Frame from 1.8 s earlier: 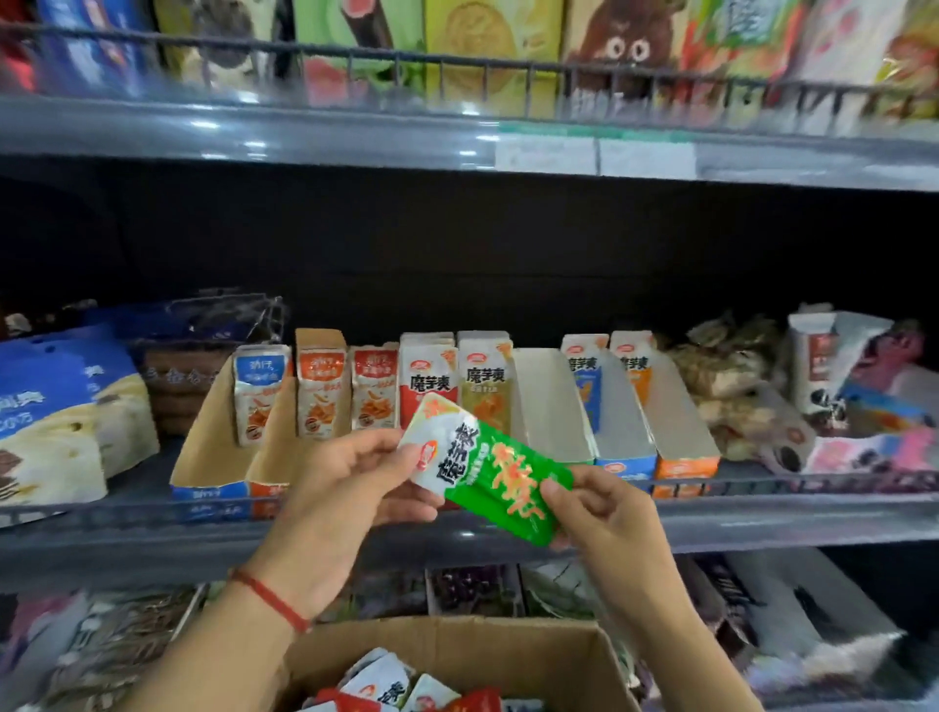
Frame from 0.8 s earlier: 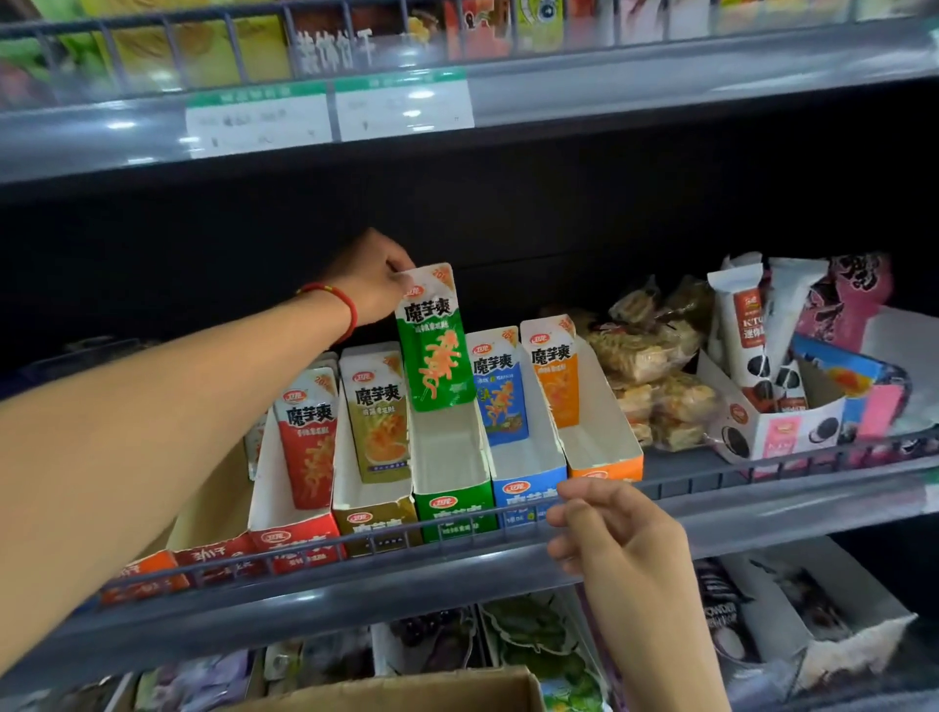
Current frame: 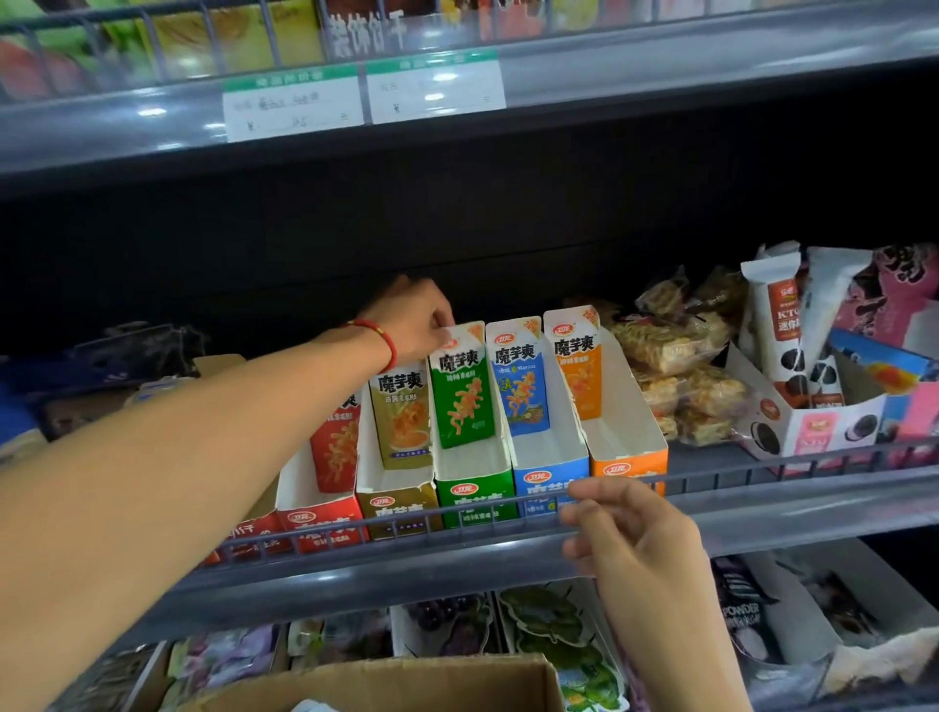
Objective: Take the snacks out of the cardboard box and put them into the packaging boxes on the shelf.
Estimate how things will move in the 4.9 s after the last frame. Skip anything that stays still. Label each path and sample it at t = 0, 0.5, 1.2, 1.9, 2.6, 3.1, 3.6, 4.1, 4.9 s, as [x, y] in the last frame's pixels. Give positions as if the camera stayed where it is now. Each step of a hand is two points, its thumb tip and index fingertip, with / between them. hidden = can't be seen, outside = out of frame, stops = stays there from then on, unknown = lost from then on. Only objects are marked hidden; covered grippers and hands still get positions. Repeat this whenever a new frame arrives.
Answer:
orange and white fish snack packet: hidden hidden hidden [418, 699] [437, 664] outside [175, 601] [198, 392] [223, 429]
red and white fish snack packet: hidden hidden hidden outside outside outside [81, 674] outside [1, 612]
left hand: [448, 328]/[450, 332] [444, 317]/[449, 308] outside outside outside outside [49, 679]/[49, 639] outside outside
right hand: [577, 510]/[567, 498] [565, 520]/[555, 511] outside outside [428, 683]/[438, 671] outside [168, 546]/[182, 527] [201, 347]/[206, 339] outside

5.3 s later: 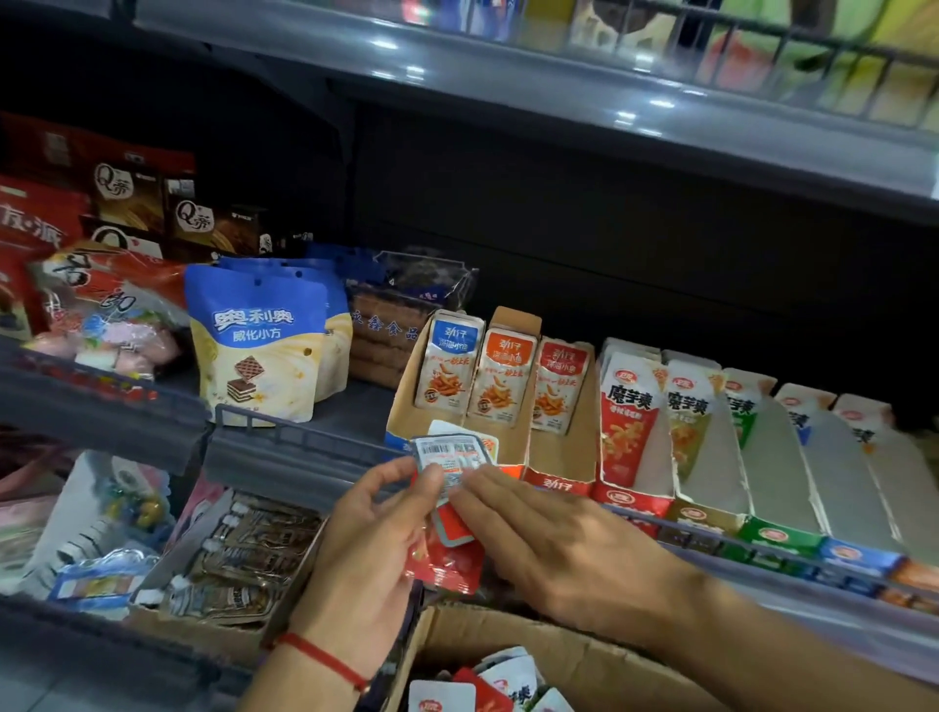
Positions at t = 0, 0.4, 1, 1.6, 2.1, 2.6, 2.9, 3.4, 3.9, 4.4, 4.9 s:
red and white fish snack packet: [456, 487] [589, 349] [558, 390] stops
red konjac snack packet: [449, 536] [437, 483] [437, 483] [503, 507] [644, 543] [678, 411] [656, 375] [624, 424] [625, 412] stops
left hand: [443, 475]/[436, 458] [432, 469]/[418, 444] [435, 463]/[422, 441] [499, 527]/[498, 466] [622, 553]/[606, 513] [688, 345]/[696, 336] [661, 324]/[670, 320] [637, 376]/[641, 356] outside outside outside
right hand: [479, 548]/[462, 481] [625, 322]/[615, 323] [568, 356]/[570, 353] [566, 443]/[564, 413] [722, 574]/[730, 556] [857, 538]/[853, 526] [846, 565]/[847, 558] [799, 588]/[801, 584] outside outside [668, 700]/[664, 711]

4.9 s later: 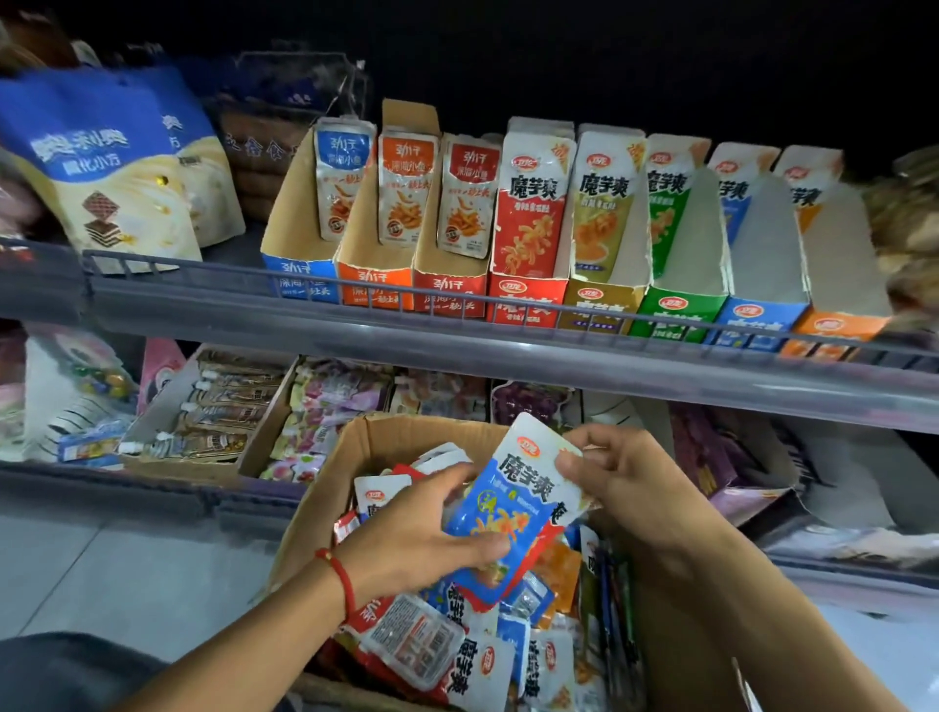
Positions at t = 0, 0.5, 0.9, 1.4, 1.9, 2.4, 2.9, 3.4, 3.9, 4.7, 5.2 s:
blue konjac snack packet: [514, 496] [549, 476] [693, 380] [803, 149] [737, 207] stops
red konjac snack packet: [516, 565] [499, 547] [517, 413] [479, 312] [493, 318] [497, 328] [562, 157] [533, 216] [536, 205] stops
yellow konjac snack packet: hidden [502, 438] [501, 354] [452, 261] [464, 262] [466, 277] [382, 306] [424, 335] [504, 350] [614, 200] [604, 214]
left hand: [514, 542]/[502, 486] [519, 550]/[508, 476] [512, 457]/[504, 389] [507, 342]/[463, 290] [497, 337]/[469, 290] [496, 359]/[470, 310] [401, 335]/[386, 294] [421, 377]/[423, 315] [468, 367]/[457, 319] [622, 138]/[632, 134] [587, 231]/[617, 225]
right hand: [557, 457]/[554, 466] [581, 445]/[584, 430] [748, 356]/[759, 351] [857, 109]/[864, 97] [754, 173]/[758, 163] [549, 236]/[558, 232] [577, 111]/[589, 65] [539, 173]/[552, 119] [575, 343]/[596, 297] [724, 350]/[745, 321] [620, 423]/[611, 413]

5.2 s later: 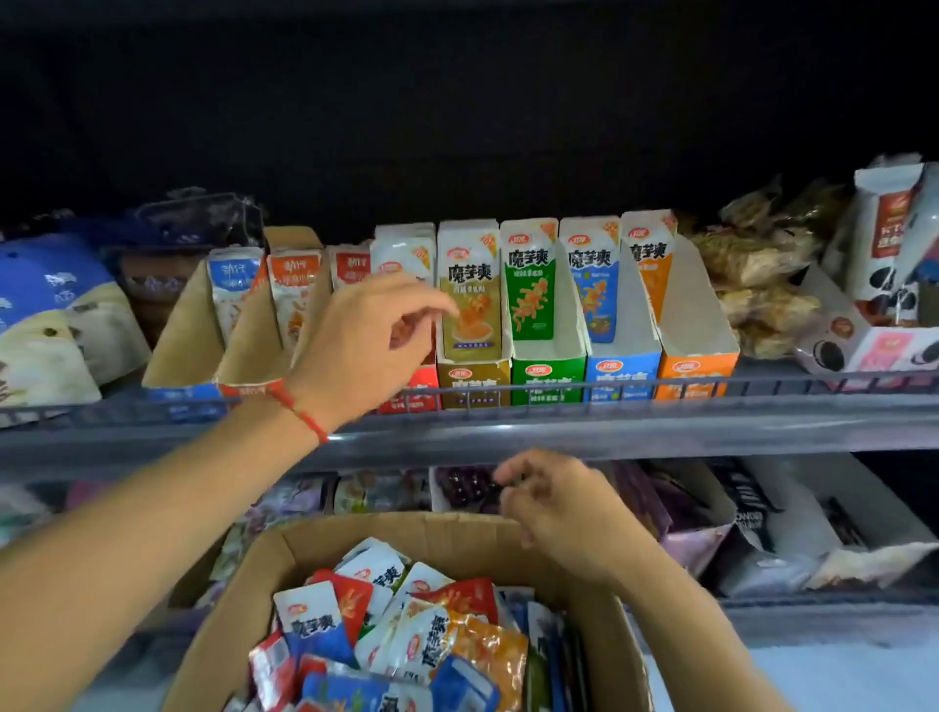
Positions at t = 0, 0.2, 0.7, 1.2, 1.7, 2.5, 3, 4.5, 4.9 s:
blue konjac snack packet: [464, 686] [464, 686] [464, 686] [445, 592] [454, 592] [511, 312] [606, 233] [597, 281] [597, 281]
orange konjac snack packet: hidden hidden hidden [494, 578] [485, 567] [663, 479] [704, 450] [670, 220] [651, 255]
left hand: [430, 318]/[456, 309] [389, 590]/[422, 580] [323, 652]/[361, 617] [397, 633]/[399, 531] [382, 552]/[389, 620] [477, 271]/[487, 244] [603, 167]/[622, 158] [677, 145]/[682, 146] [657, 187]/[669, 183]
right hand: [507, 493]/[498, 484] [487, 570]/[489, 570] [459, 693]/[444, 618] [474, 561]/[483, 566] [466, 566]/[489, 559] [672, 446]/[670, 448] [730, 408]/[724, 415] [738, 394]/[737, 384] [735, 393]/[734, 384]

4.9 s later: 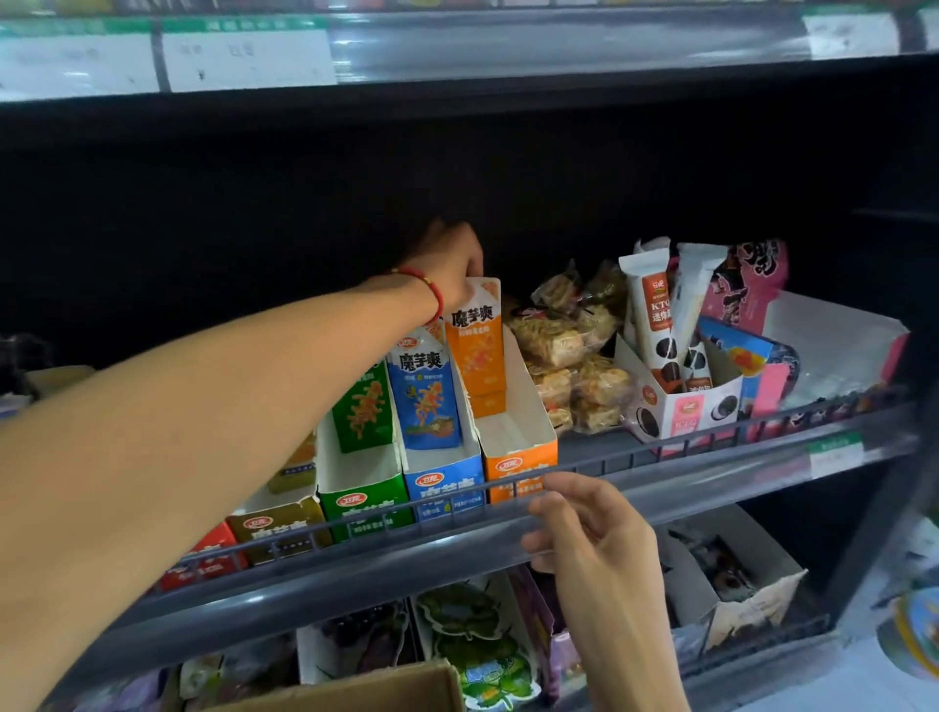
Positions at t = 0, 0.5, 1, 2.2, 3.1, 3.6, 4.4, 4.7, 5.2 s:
orange konjac snack packet: hidden hidden hidden outside outside [452, 449] [481, 352] [482, 362] [472, 359]
green konjac snack packet: hidden hidden hidden outside [311, 703] [527, 487] [610, 451] [572, 451] [362, 417]
left hand: [466, 284]/[476, 280] [384, 386]/[413, 366] outside outside outside/[190, 625] [436, 372]/[415, 370] [471, 300]/[471, 294] [475, 310]/[472, 301] [332, 363]/[348, 358]
right hand: [543, 498]/[540, 489] [468, 561]/[455, 563] outside outside outside [540, 522]/[533, 529] [627, 470]/[621, 469] [590, 465]/[584, 467] [459, 474]/[400, 479]

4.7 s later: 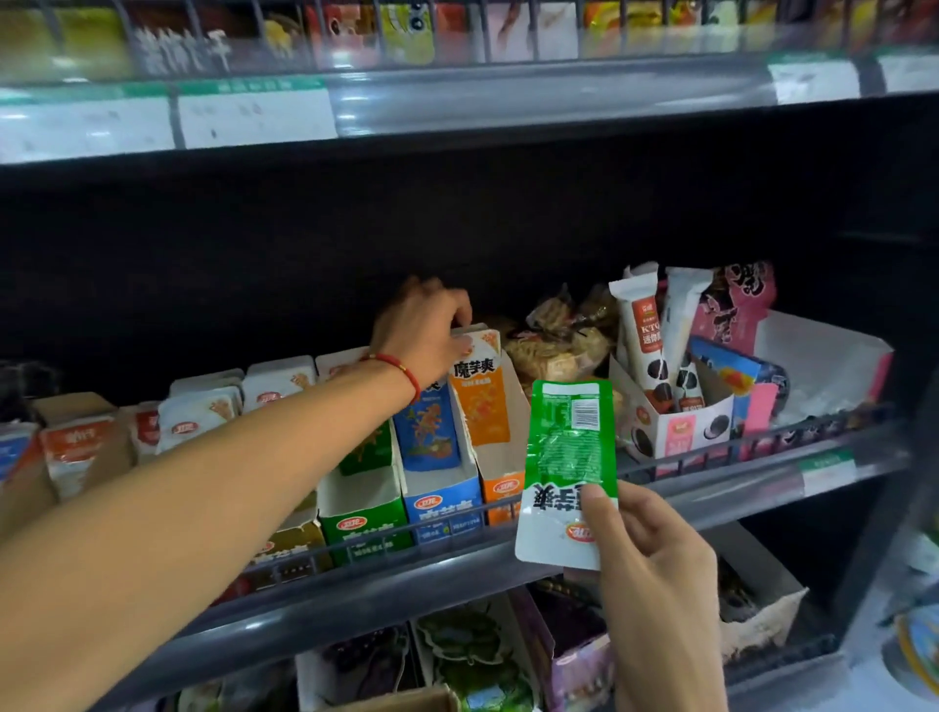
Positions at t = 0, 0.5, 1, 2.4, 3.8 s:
green konjac snack packet: [568, 474] [363, 445] [350, 382] [369, 391] [369, 391]
left hand: [472, 336]/[469, 326] [335, 395]/[350, 389] [335, 317]/[343, 322] outside outside
right hand: [585, 489]/[579, 490] [456, 500]/[399, 505] [434, 521]/[408, 524] outside outside/[311, 694]

